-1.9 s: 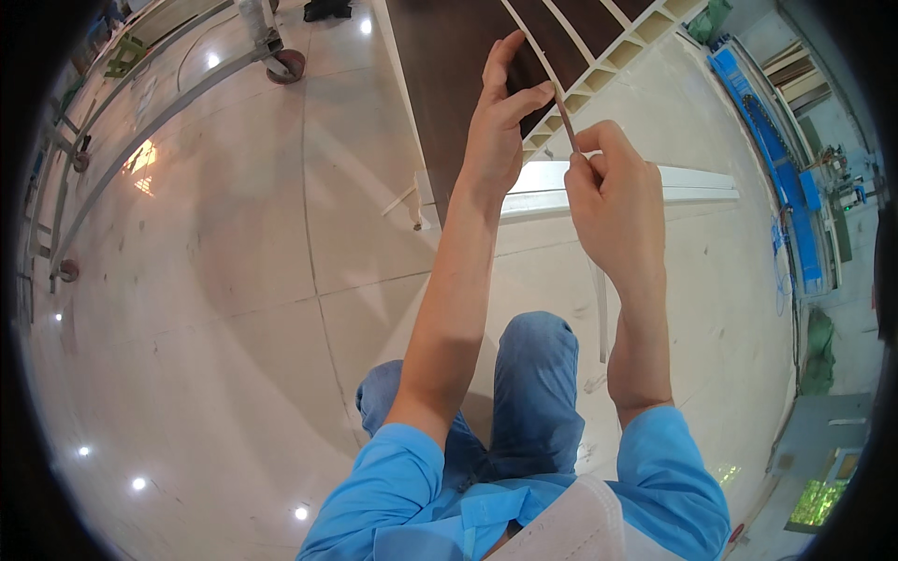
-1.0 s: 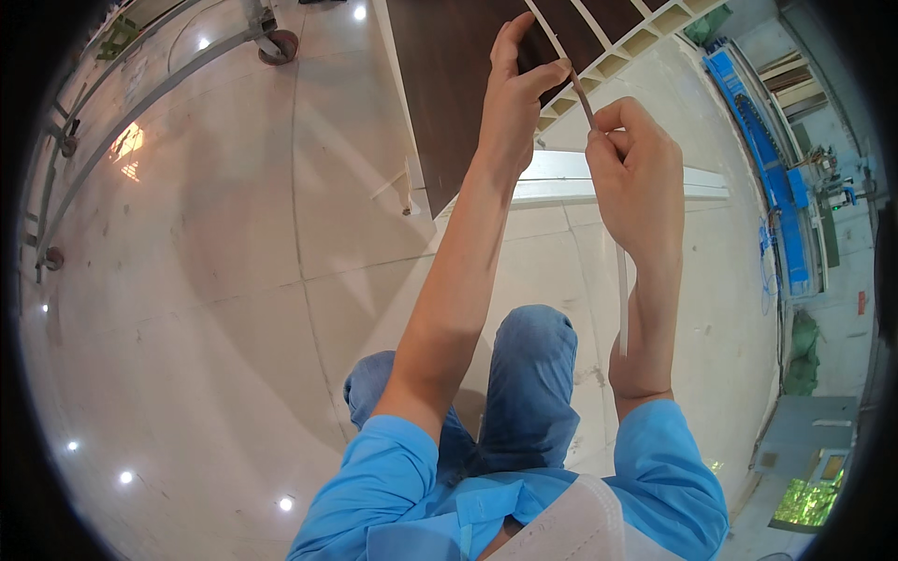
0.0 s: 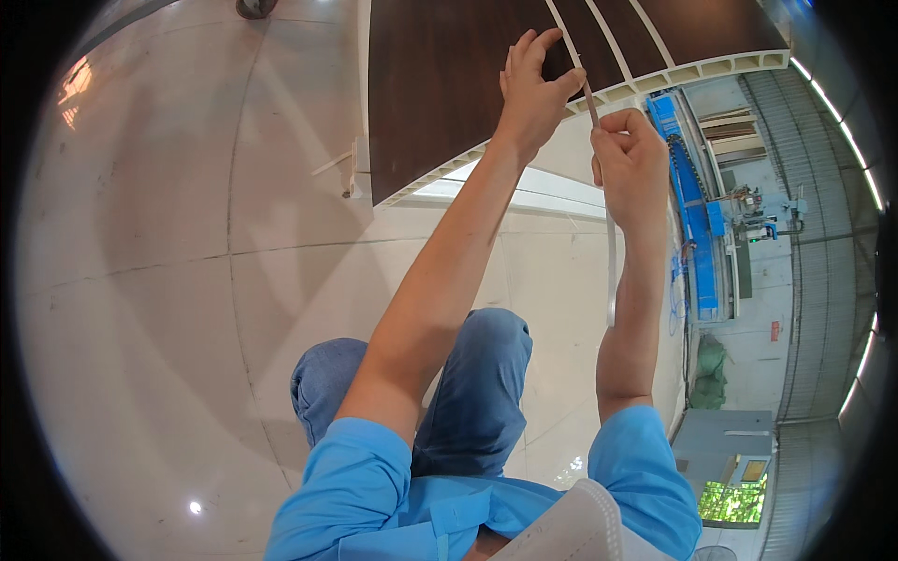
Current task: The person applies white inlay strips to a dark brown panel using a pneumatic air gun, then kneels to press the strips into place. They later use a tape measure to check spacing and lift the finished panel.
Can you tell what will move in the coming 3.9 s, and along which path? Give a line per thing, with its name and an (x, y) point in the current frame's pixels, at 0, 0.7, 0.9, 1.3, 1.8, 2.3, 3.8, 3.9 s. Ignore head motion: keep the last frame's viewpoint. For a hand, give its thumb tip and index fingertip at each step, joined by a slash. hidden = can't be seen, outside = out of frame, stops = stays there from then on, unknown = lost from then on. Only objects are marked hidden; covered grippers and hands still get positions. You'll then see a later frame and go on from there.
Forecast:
thin metallic inlay strip: (598, 136) (602, 128) (607, 141) (597, 132) (575, 136) (561, 134) (614, 157) (614, 156)
left hand: (583, 74)/(559, 37) (581, 61)/(557, 34) (581, 61)/(556, 35) (580, 58)/(555, 28) (567, 81)/(541, 35) (555, 73)/(535, 35) (604, 83)/(552, 40) (604, 82)/(553, 39)
right hand: (597, 133)/(596, 134) (592, 104)/(593, 112) (597, 110)/(595, 126) (589, 96)/(588, 113) (574, 101)/(571, 118) (565, 99)/(564, 117) (624, 136)/(622, 153) (624, 134)/(623, 150)

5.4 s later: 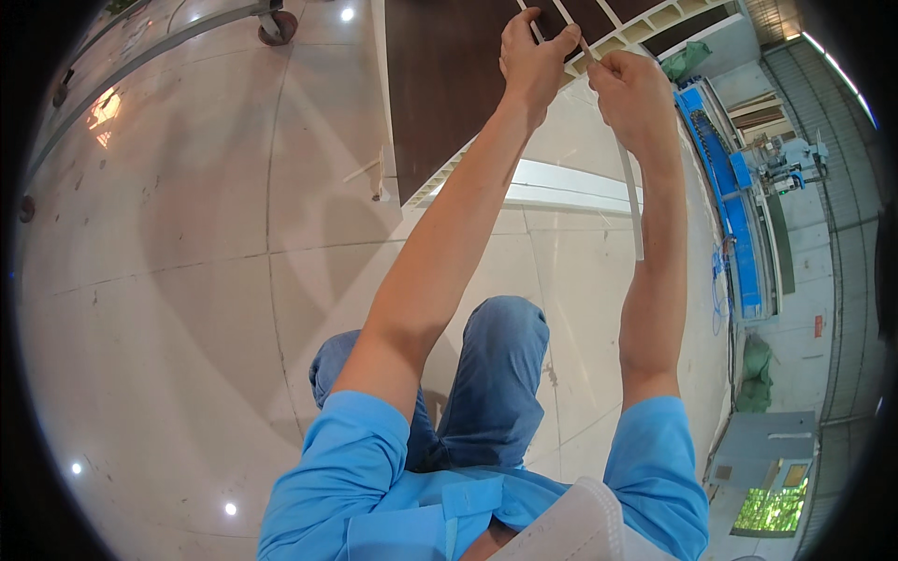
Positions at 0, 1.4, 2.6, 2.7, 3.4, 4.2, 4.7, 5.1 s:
thin metallic inlay strip: (609, 104) (645, 107) (636, 89) (636, 85) (632, 81) (587, 92) (547, 84) (543, 85)
left hand: (580, 29)/(541, 16) (608, 74)/(600, 27) (603, 73)/(590, 15) (605, 70)/(588, 14) (592, 40)/(583, 12) (555, 29)/(548, 13) (526, 27)/(521, 13) (526, 16)/(515, 6)
right hand: (596, 69)/(597, 83) (629, 71)/(628, 95) (618, 49)/(624, 72) (616, 45)/(620, 66) (612, 56)/(612, 87) (572, 66)/(567, 89) (543, 56)/(533, 85) (541, 54)/(535, 85)

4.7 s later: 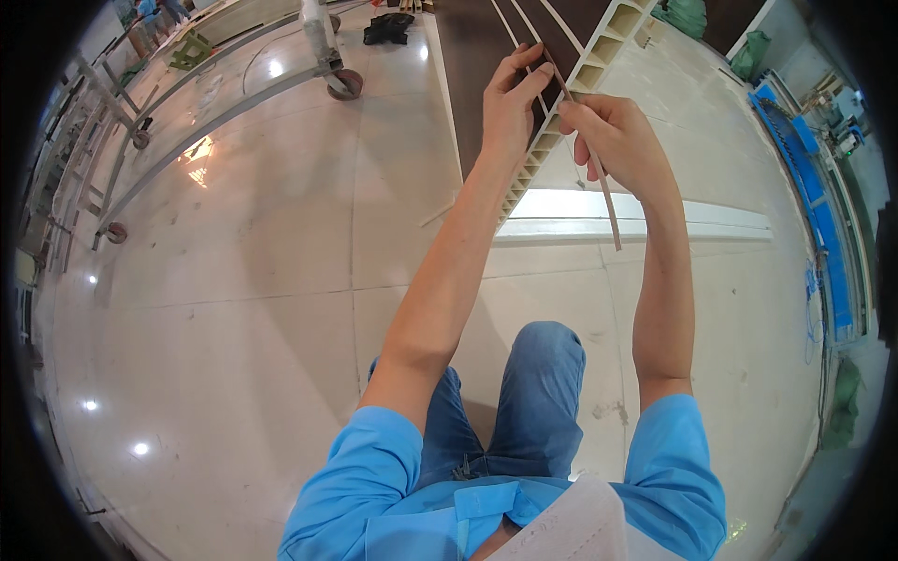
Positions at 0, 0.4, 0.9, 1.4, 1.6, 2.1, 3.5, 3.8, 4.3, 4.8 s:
thin metallic inlay strip: (584, 130) (581, 132) (582, 125) (585, 125) (609, 116) (621, 99) (618, 50) (614, 43) (613, 35) (616, 31)
left hand: (549, 69)/(544, 51) (545, 56)/(537, 45) (542, 64)/(538, 47) (552, 56)/(541, 37) (571, 41)/(559, 21) (573, 35)/(560, 18) (581, 8)/outside outside outside outside
right hand: (566, 103)/(567, 136) (564, 101)/(569, 135) (564, 100)/(569, 132) (575, 99)/(579, 129) (601, 89)/(601, 121) (603, 75)/(609, 106) (603, 44)/(632, 90) (595, 38)/(625, 80) (595, 32)/(628, 73) (613, 41)/(647, 93)

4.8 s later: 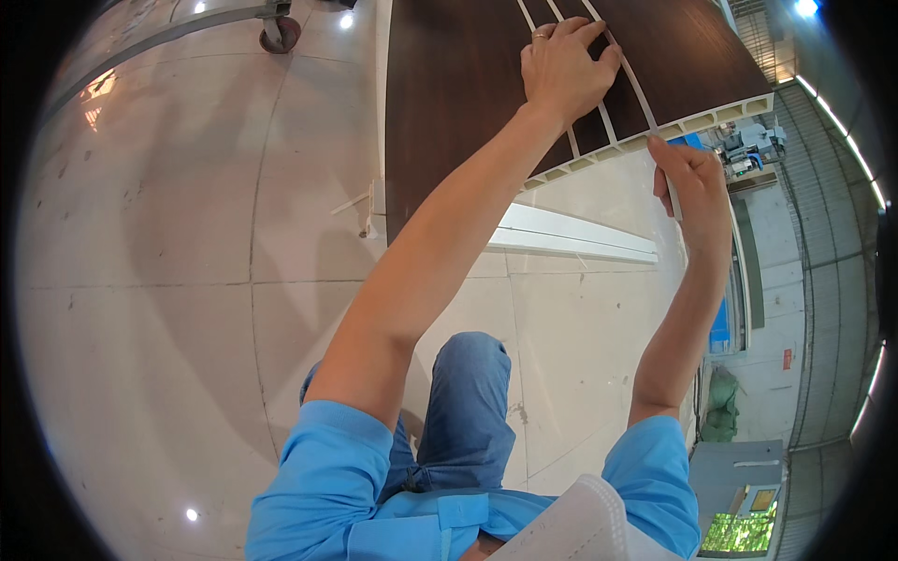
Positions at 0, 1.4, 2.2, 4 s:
thin metallic inlay strip: (651, 121) (648, 110) (623, 117) (609, 437)
left hand: (618, 54)/(599, 25) (626, 58)/(593, 19) (623, 81)/(573, 12) (378, 559)/outside
right hand: (656, 137)/(660, 190) (648, 121)/(649, 160) (636, 134)/(642, 131) (622, 456)/(608, 470)

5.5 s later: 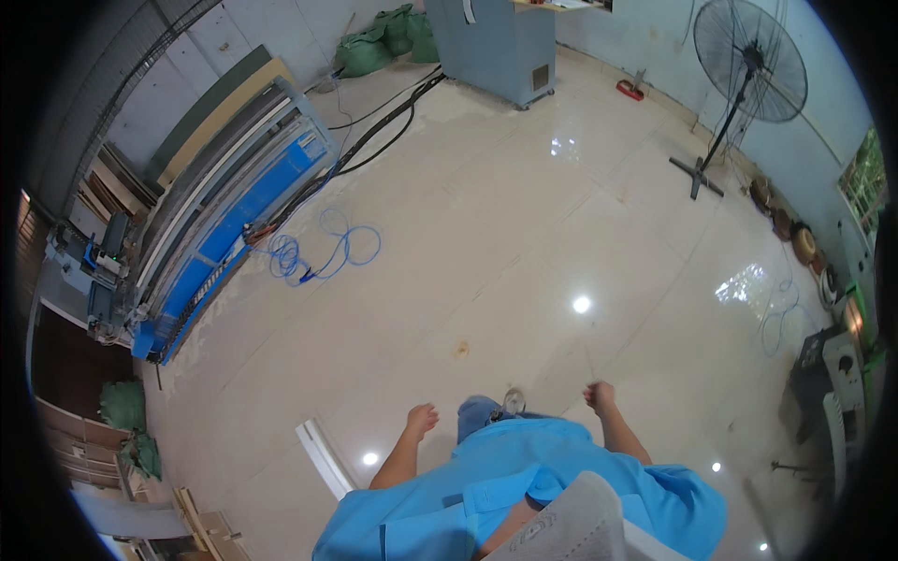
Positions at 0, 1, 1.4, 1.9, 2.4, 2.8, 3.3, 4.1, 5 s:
thin metallic inlay strip: (592, 373) (539, 34) hidden hidden hidden hidden hidden hidden hidden
blue pneumatic air gun: (307, 276) (307, 276) (307, 276) (307, 276) (307, 276) (307, 276) (307, 276) (314, 287) (273, 108)
blue air hose: (297, 257) (297, 257) (297, 257) (297, 257) (297, 257) (297, 257) (297, 257) (295, 273) (253, 171)
left hand: (432, 403)/(434, 407) (428, 170)/(430, 175) (422, 201)/(425, 202) (387, 115)/(389, 120) (420, 139)/(426, 142) (381, 141)/(386, 147) (341, 152)/(342, 158) (311, 176)/(308, 183) (307, 152)/(306, 158)
right hand: (595, 384)/(588, 387) (545, 34)/(546, 34) outside unknown

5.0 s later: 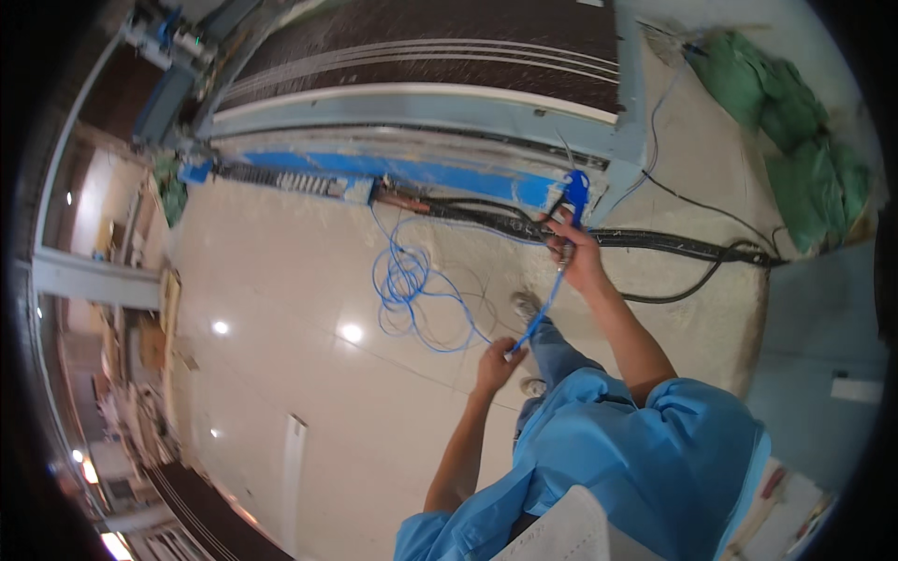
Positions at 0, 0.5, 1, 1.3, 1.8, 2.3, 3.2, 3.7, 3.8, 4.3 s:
blue pneumatic air gun: (574, 196) (672, 190) (677, 169) (637, 107) (543, 55) (561, 8) outside outside outside (398, 63)
blue air hose: (410, 285) (445, 249) (446, 228) (419, 227) (397, 217) (405, 161) (443, 79) (444, 74) (460, 76) (331, 188)
left hand: (526, 352)/(516, 348) (443, 398)/(438, 399) (433, 401)/(429, 401) (418, 364)/(415, 377) (355, 204)/(361, 218) (421, 61)/(424, 54) (445, 68)/(447, 59) (447, 62)/(448, 54) (449, 60)/(449, 52) (311, 146)/(316, 138)
right hand: (565, 220)/(557, 210) (672, 203)/(655, 222) (677, 183)/(676, 210) (646, 119)/(639, 143) (560, 64)/(553, 82) (579, 20)/(579, 35) outside outside outside/(503, 8) (435, 71)/(442, 84)

